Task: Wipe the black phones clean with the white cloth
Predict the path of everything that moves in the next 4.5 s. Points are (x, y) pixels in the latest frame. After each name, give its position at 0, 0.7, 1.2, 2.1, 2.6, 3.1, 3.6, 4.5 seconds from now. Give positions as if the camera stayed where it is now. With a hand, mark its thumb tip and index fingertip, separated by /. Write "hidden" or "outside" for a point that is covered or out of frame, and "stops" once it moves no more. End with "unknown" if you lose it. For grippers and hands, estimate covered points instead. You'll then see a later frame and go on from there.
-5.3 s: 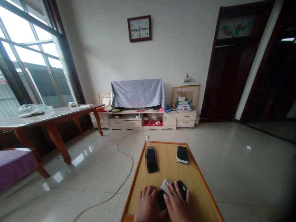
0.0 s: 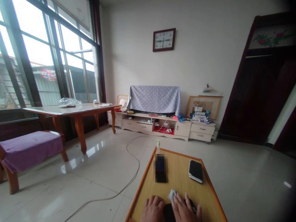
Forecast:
small white cloth: hidden (190, 204) (187, 206) (170, 207) (178, 209) (174, 214) (171, 209) (192, 205)
left hand: (165, 212)/(167, 208) outside/(170, 207) outside/(169, 207) outside/(170, 209) outside/(170, 206) outside/(170, 206) outside/(170, 208) outside/(170, 206)

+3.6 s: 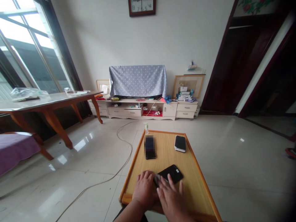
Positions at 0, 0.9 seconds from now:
small white cloth: (158, 179) (175, 171)
right hand: (160, 187)/(158, 178) (174, 182)/(175, 173)

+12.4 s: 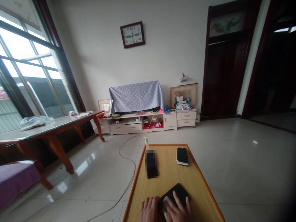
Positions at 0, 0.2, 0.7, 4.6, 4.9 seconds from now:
small white cloth: (166, 202) (176, 190) (174, 189) (177, 196) (165, 209)
black phone with a small white sticker: (173, 198) (170, 203) (169, 202) (170, 201) (172, 201)
left hand: (162, 216)/(160, 201) (163, 219)/(160, 201) (162, 219)/(160, 201) outside/(161, 201) outside/(158, 198)
right hand: (167, 209)/(164, 201) (173, 198)/(171, 190) (171, 197)/(169, 189) (176, 205)/(174, 197) (163, 221)/(160, 214)

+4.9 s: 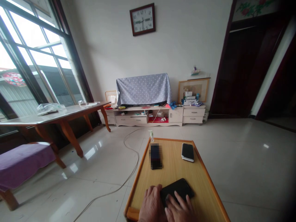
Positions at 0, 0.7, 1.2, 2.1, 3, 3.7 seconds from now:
small white cloth: (168, 199) (160, 192) (165, 193) (177, 198) (184, 201) (182, 188)
left hand: (165, 211)/(162, 188) (168, 214)/(161, 189) (167, 211)/(162, 195) (166, 213)/(164, 193) (171, 214)/(166, 189) (173, 212)/(168, 189)
right hand: (166, 209)/(163, 202) (161, 200)/(158, 192) (165, 201)/(164, 192) (177, 206)/(173, 195) (183, 211)/(178, 200) (185, 195)/(179, 187)

